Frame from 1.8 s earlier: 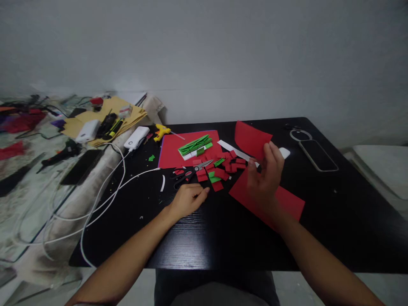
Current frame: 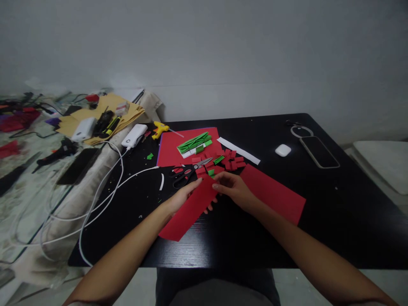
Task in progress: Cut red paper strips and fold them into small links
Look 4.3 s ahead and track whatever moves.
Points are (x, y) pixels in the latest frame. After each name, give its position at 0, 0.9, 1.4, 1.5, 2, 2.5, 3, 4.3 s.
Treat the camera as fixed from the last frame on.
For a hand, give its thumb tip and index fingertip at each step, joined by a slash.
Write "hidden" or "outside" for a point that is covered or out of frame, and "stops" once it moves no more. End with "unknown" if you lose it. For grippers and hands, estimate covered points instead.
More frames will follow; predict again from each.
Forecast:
long red paper strip: (190, 210) (194, 209) (193, 209) (197, 206) (205, 195) (209, 186) (199, 200) (198, 202)
left hand: (201, 176)/(215, 195) (212, 188)/(213, 193) (210, 187)/(215, 197) (212, 191)/(215, 196) (212, 192)/(212, 197) (215, 202)/(212, 196) (193, 170)/(213, 195) (212, 189)/(211, 189)
right hand: (212, 186)/(214, 183) (211, 189)/(210, 179) (213, 185)/(214, 181) (214, 183)/(215, 179) (221, 175)/(223, 171) (219, 177)/(219, 173) (215, 183)/(216, 181) (221, 174)/(216, 174)

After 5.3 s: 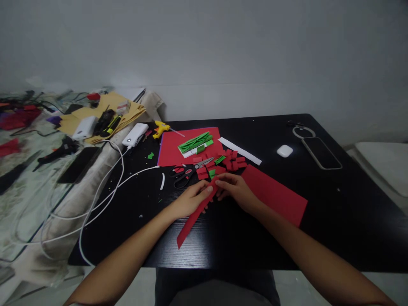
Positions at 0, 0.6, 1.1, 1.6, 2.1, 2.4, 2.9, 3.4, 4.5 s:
right hand: (214, 182)/(214, 181) (213, 185)/(214, 181) (214, 185)/(215, 180) (214, 183)/(215, 180) (214, 184)/(215, 180) (214, 184)/(215, 180) (211, 189)/(211, 185) stops

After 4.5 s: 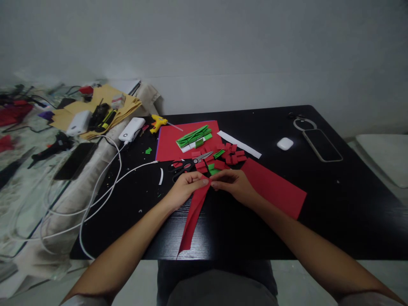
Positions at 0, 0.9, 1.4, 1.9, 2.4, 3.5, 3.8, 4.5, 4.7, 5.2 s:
long red paper strip: (194, 216) (192, 215) (191, 214) (191, 214) (190, 214) (189, 215) (190, 215) (194, 212) (195, 210) (198, 206)
right hand: (211, 185)/(210, 179) (210, 186)/(209, 181) (210, 186)/(209, 179) (210, 186)/(209, 181) (210, 187)/(210, 182) (209, 189)/(209, 179) (210, 184)/(213, 187) (212, 181)/(215, 186) (213, 182)/(215, 185) (216, 172)/(219, 178)

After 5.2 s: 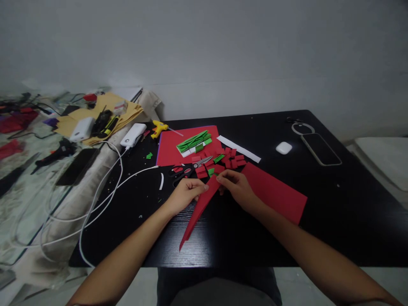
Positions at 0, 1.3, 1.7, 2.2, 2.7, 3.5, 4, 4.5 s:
long red paper strip: (198, 211) (218, 221) (221, 226) (224, 224) (226, 226) (228, 225) stops
left hand: (210, 187)/(208, 194) (212, 191)/(207, 193) (215, 196)/(208, 199) (215, 192)/(208, 199) (208, 189)/(208, 181) (209, 193)/(211, 186) stops
right hand: (216, 177)/(219, 182) (210, 186)/(209, 186) (208, 187)/(210, 191) stops

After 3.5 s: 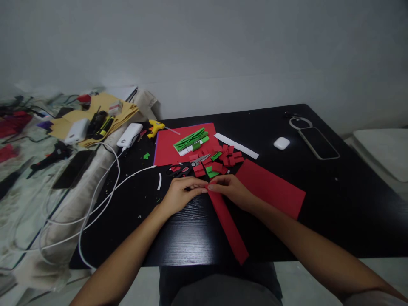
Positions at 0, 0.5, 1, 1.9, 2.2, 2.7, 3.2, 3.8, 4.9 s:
long red paper strip: (227, 223) (227, 222) (228, 222) (227, 222) (228, 223) (224, 221) (223, 215) (223, 212) (203, 188)
left hand: (207, 191)/(209, 184) (207, 190)/(209, 184) (207, 191)/(209, 184) (205, 186)/(207, 182) (206, 186)/(205, 191) (203, 186)/(202, 191) (200, 183)/(199, 188) (202, 181)/(200, 187) (203, 178)/(201, 179)

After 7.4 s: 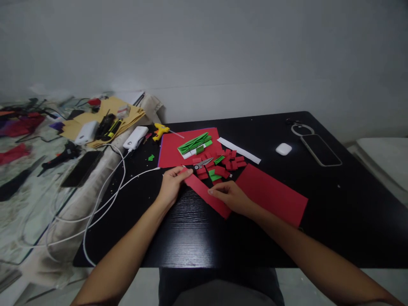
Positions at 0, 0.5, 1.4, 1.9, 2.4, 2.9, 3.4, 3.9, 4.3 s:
long red paper strip: (203, 191) (186, 175) (210, 201) (210, 199) (187, 177) (198, 187) (203, 190) stops
left hand: (193, 171)/(190, 176) (168, 157)/(166, 162) (182, 163)/(182, 169) (211, 186)/(208, 190) (181, 163)/(179, 167) (193, 170)/(191, 176) (211, 188)/(207, 190) (185, 168)/(184, 169) (173, 159)/(173, 162)
right hand: (207, 191)/(209, 199) (209, 190)/(208, 195) (208, 192)/(212, 200) (209, 191)/(210, 198) (209, 190)/(212, 198) (211, 186)/(213, 189) (208, 192)/(212, 197) stops

